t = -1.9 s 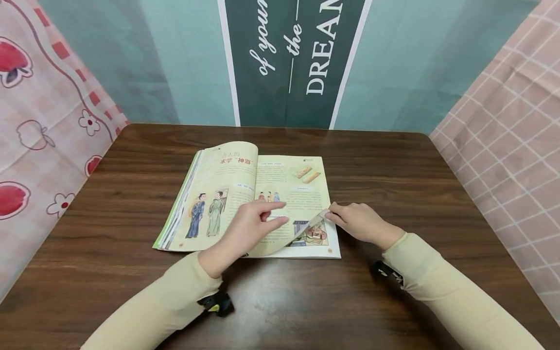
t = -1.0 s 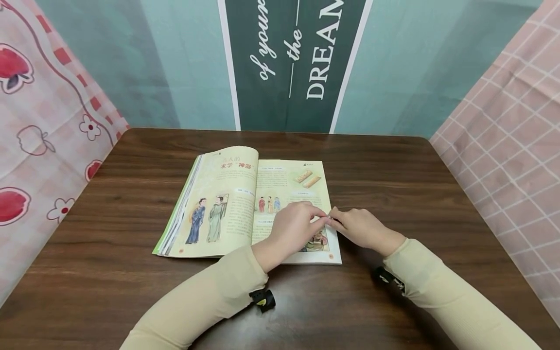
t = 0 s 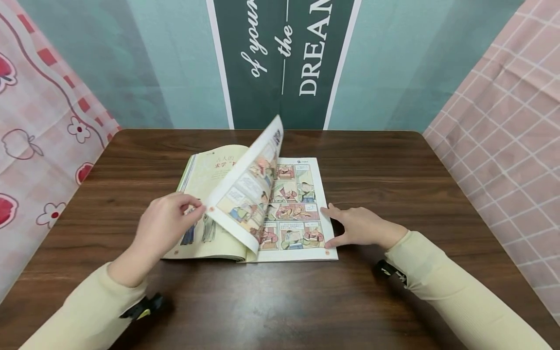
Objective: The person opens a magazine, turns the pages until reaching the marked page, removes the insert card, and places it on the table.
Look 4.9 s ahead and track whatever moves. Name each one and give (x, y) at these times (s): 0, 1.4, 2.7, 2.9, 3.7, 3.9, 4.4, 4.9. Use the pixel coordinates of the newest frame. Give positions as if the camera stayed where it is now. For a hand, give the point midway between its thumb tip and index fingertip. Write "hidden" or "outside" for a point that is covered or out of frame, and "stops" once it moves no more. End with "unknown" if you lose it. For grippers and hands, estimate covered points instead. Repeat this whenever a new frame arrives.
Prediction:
left hand: (207, 210) (165, 252) (307, 219) (323, 217) (311, 214) (296, 211) (234, 209) (168, 230)
right hand: (329, 229) (327, 233) (330, 218) (331, 219) (330, 212) (331, 213) (328, 228) (329, 234)

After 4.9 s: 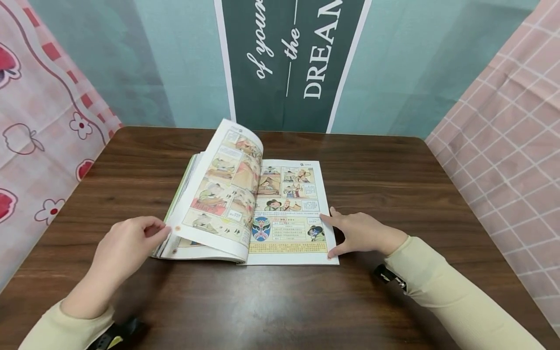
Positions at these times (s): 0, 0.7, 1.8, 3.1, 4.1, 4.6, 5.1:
left hand: (170, 231) (172, 238) (252, 213) (330, 225) (275, 220) (189, 217) (164, 238)
right hand: (331, 239) (331, 240) (332, 222) (332, 222) (332, 231) (333, 237) (332, 238)

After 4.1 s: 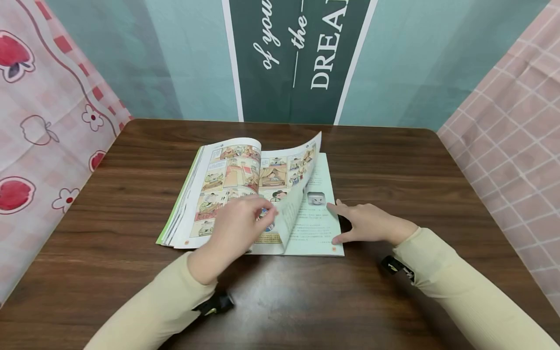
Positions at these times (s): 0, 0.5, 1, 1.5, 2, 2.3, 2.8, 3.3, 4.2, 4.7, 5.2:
left hand: (279, 213) (196, 209) (172, 228) (177, 244) (195, 221) (222, 219) (299, 207) (336, 206) (299, 200) (224, 202) (180, 225)
right hand: (337, 224) (338, 231) (337, 232) (336, 232) (337, 222) (337, 217) (335, 216) (337, 215) (338, 209) (336, 222) (335, 228)

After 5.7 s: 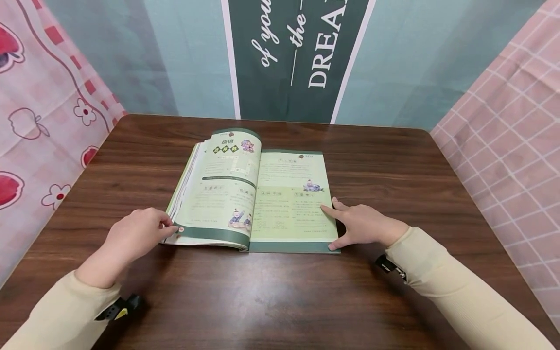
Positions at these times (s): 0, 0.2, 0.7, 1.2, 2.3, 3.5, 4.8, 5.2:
left hand: (177, 235) (175, 234) (185, 223) (249, 223) (332, 213) (263, 191) (167, 215) (162, 224)
right hand: (332, 229) (332, 229) (332, 229) (331, 219) (331, 213) (333, 218) (332, 228) (333, 229)

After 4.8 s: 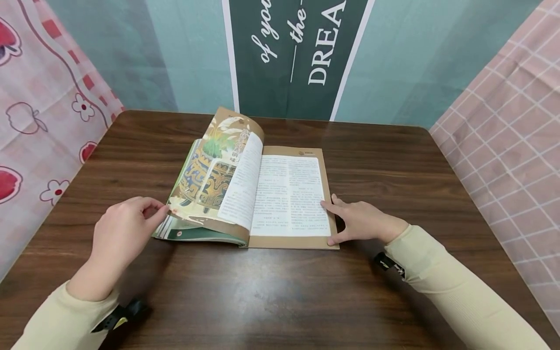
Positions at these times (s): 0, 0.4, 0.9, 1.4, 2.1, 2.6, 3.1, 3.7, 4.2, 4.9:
left hand: (166, 211) (161, 220) (162, 232) (164, 240) (184, 220) (304, 210) (338, 208) (259, 182) (193, 194) (165, 211)
right hand: (331, 225) (332, 225) (332, 226) (331, 226) (335, 211) (333, 211) (332, 209) (332, 207) (332, 221) (331, 226)

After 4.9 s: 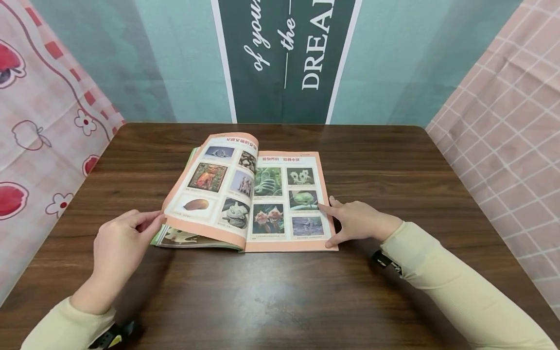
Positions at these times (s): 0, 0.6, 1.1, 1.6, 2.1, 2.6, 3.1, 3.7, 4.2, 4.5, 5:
left hand: (162, 218) (162, 232) (169, 231) (199, 218) (272, 216) (322, 210) (329, 209) (301, 196) (250, 186) (225, 190) (186, 204)
right hand: (327, 228) (328, 229) (326, 226) (330, 213) (330, 212) (331, 212) (331, 211) (330, 205) (328, 216) (328, 223) (328, 224)

